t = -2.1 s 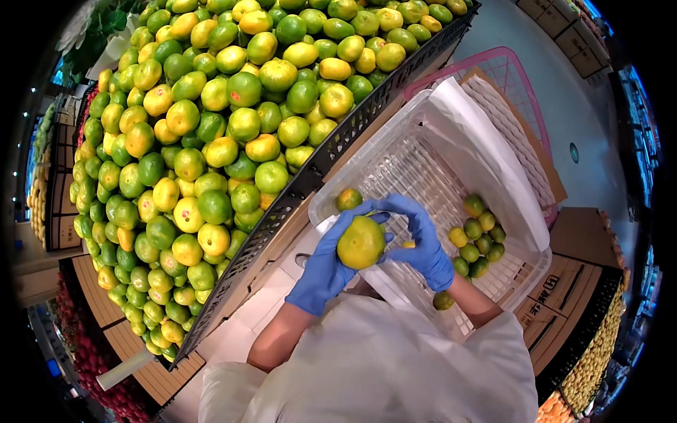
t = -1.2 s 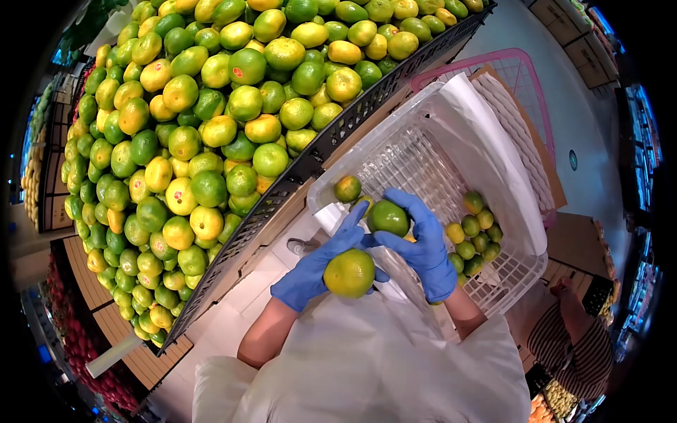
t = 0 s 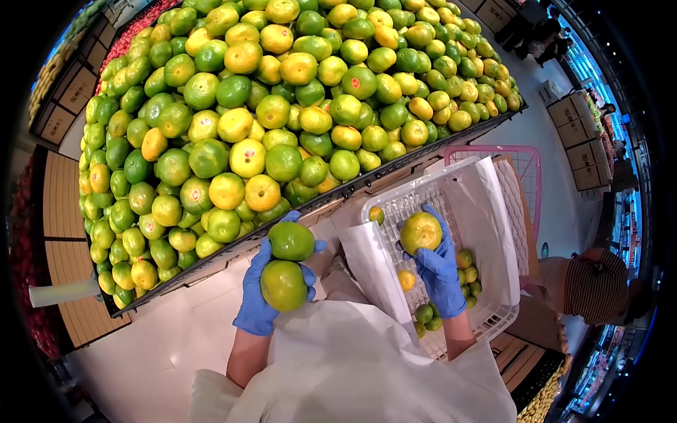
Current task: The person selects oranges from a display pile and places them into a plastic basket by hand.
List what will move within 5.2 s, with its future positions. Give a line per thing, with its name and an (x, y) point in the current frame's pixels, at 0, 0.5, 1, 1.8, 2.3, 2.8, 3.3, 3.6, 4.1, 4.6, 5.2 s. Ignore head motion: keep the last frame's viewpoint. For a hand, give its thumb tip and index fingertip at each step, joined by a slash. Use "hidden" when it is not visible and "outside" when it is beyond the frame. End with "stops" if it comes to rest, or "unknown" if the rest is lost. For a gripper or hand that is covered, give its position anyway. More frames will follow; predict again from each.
large yellow-green orange: (284, 286) (176, 283) (154, 244) (187, 169) (221, 130) (214, 131) (203, 116) (189, 120) (178, 93) outside hidden
dark green orange: (291, 241) (185, 238) (161, 202) (192, 136) (227, 85) (258, 6) outside outside stops
yellow orange: (420, 233) (267, 212) (254, 51) outside hidden hidden hidden hidden hidden hidden hidden
left hand: (259, 238)/(289, 219) (145, 238)/(178, 214) (127, 204)/(158, 178) (155, 131)/(188, 115) (191, 89)/(234, 88) (195, 94)/(234, 92) (179, 98)/(215, 89) (164, 106)/(199, 95) (151, 96)/(192, 81) (165, 84)/(204, 71) (174, 105)/(215, 95)
right hand: (419, 250)/(424, 209) (281, 189)/(254, 180) (249, 55)/(262, 29) outside (242, 75)/(213, 46) outside outside outside (186, 83)/(157, 62) outside outside

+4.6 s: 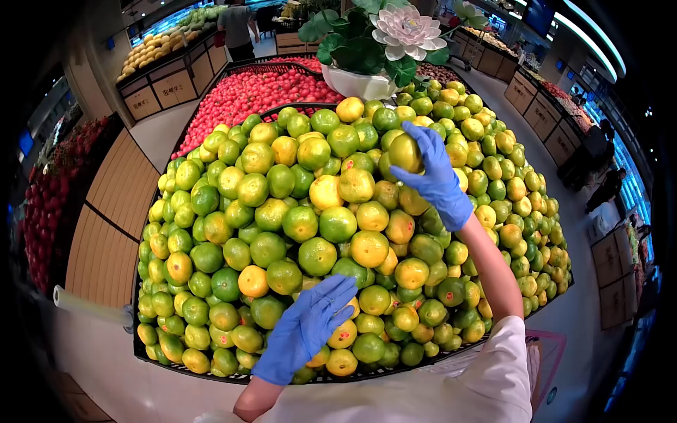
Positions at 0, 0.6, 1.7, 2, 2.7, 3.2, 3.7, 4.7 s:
two-tone green and gold orange: hidden hidden (410, 370) (442, 404) outside outside outside outside
left hand: (307, 291)/(342, 279) (317, 326)/(351, 318) (402, 410)/(410, 411) (424, 416)/(429, 416) (450, 419)/(452, 420) (448, 418)/outside (447, 415)/outside (352, 414)/(380, 416)
right hand: (394, 170)/(407, 124) (445, 125)/(452, 104) (400, 373)/(412, 369) (436, 411)/(448, 392) outside/(452, 422) outside outside outside

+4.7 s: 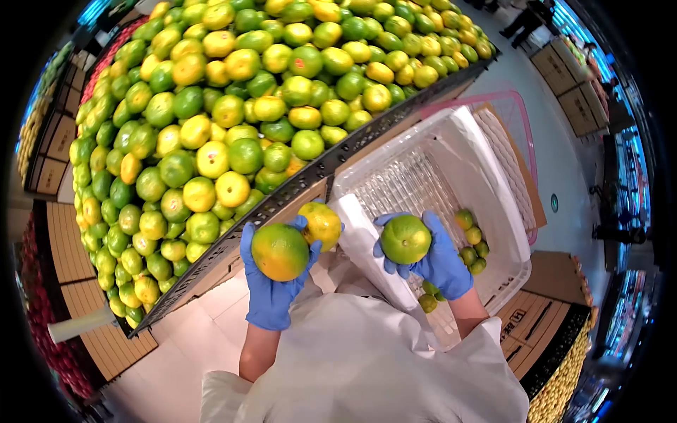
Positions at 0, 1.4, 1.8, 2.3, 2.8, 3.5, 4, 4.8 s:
two-tone green and gold orange: (280, 252) (116, 306) (130, 307) (121, 294) (107, 316) (115, 296) (106, 287) (111, 273)
bright yellow orange: (319, 226) (115, 275) (126, 274) (111, 264) (83, 179) (87, 144) stops
light green orange: (405, 239) (102, 135) (103, 146) stops
left hand: (242, 229)/(280, 219) (99, 315)/(107, 291) (113, 319)/(112, 294) (104, 296)/(105, 273) (94, 314)/(95, 289) (100, 301)/(108, 280) (113, 315)/(118, 298) (125, 282)/(97, 272)
right hand: (423, 208)/(375, 230) (107, 150)/(83, 131) (110, 157)/(84, 146) (110, 288)/(99, 265) (87, 199)/(67, 177) (83, 266)/(64, 250) (117, 297)/(90, 285) (138, 274)/(116, 254)

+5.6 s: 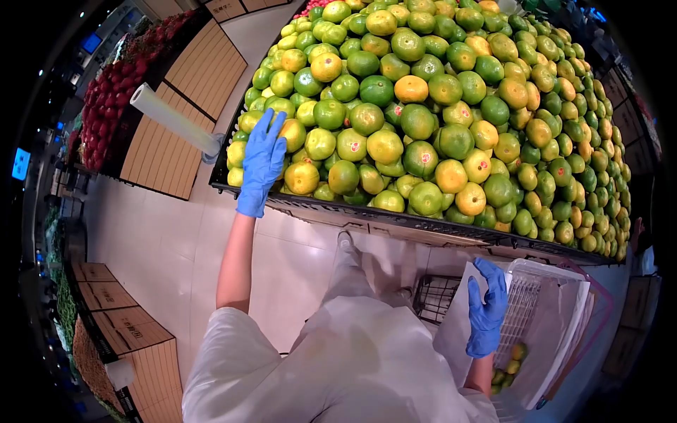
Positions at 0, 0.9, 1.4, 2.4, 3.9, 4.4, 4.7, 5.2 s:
green orange with a golden patch: hidden (525, 352) (511, 352) (476, 350) (465, 328) (455, 309) (404, 278) (336, 220)
yellow orange: hidden (511, 366) (511, 366) (514, 361) (511, 328) (511, 299) (456, 243) (362, 165)
green orange: hidden (497, 376) (497, 376) hidden hidden (542, 344) (529, 285) (477, 168)
left hand: (285, 138)/(280, 115) (512, 342)/(514, 343) (516, 349)/(510, 353) (518, 354)/(516, 358) (518, 315)/(519, 318) (510, 279)/(522, 291) (436, 218)/(471, 230) (337, 148)/(381, 157)
right hand: (471, 282)/(478, 262) (485, 372)/(493, 369) (513, 347)/(525, 346) (513, 366)/(522, 363) (497, 370)/(497, 368) (558, 349)/(543, 324) (556, 281)/(523, 261) (469, 176)/(484, 152)

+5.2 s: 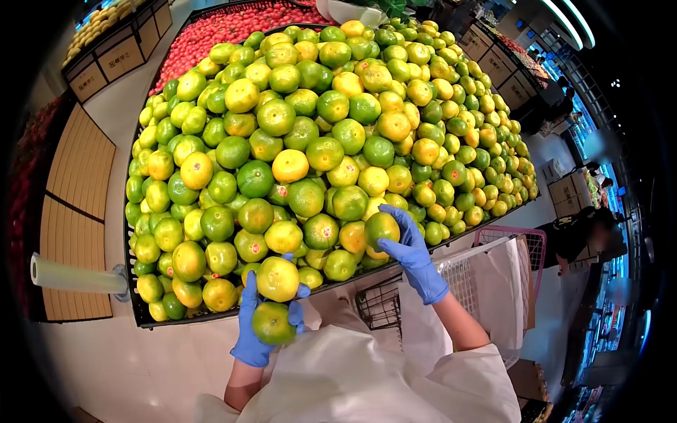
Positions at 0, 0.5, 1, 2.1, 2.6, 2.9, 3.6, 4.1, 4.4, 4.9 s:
green orange with a golden patch: (273, 323) (325, 289) (350, 274) (273, 261) (244, 247) (224, 244) (238, 23) (204, 60) (209, 66) hidden
yellow orange: (277, 279) (323, 242) (349, 224) (334, 73) (311, 75) (311, 75) hidden hidden hidden hidden
green orange: (382, 229) (410, 157) (420, 155) hidden hidden hidden hidden hidden hidden hidden
left hand: (247, 273)/(289, 260) (289, 242)/(323, 224) (315, 227)/(340, 210) (247, 245)/(268, 229) (215, 250)/(243, 223) (202, 253)/(229, 224) (154, 272)/(171, 255) (173, 236)/(196, 227) (164, 250)/(185, 239) (241, 235)/(270, 236)
right hand: (377, 242)/(383, 208) (407, 177)/(417, 142) (417, 183)/(426, 144) (331, 83)/(341, 50) (268, 278)/(219, 233) (246, 265)/(195, 233) (233, 36)/(234, 14) (209, 73)/(197, 52) (210, 77)/(201, 56) (388, 247)/(387, 231)

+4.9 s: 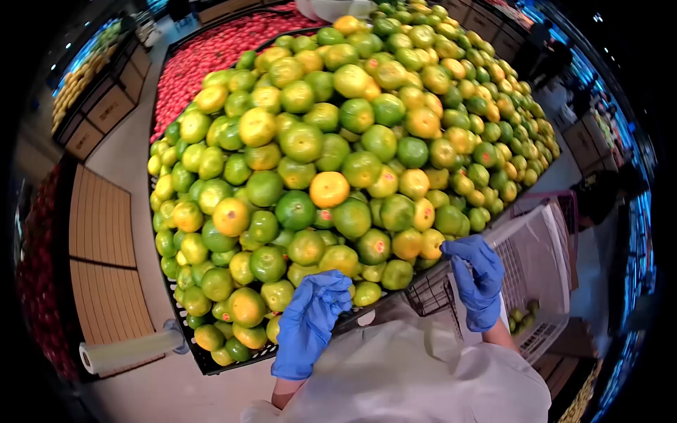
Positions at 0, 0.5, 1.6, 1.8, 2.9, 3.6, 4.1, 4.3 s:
green orange: hidden hidden (520, 325) (516, 326) (495, 319) (338, 353) (273, 353) (261, 347)
dark green orange: hidden hidden hidden hidden (501, 293) (323, 318) (254, 319) (241, 314)
olive-yellow orange: hidden (530, 319) (530, 319) (530, 319) (520, 309) (402, 252) (261, 144) (251, 37)
left hand: (304, 283)/(332, 274) (510, 294)/(512, 300) (522, 307)/(527, 314) (522, 309)/(526, 315) (498, 292)/(502, 279) (292, 333)/(322, 294) (227, 332)/(254, 295) (215, 329)/(240, 289)
right hand: (450, 259)/(448, 245) (525, 318)/(527, 315) (504, 321)/(507, 317) (503, 321)/(506, 317) (523, 299)/(521, 298) (421, 208)/(363, 239) (263, 123)/(252, 131) (253, 25)/(253, 31)

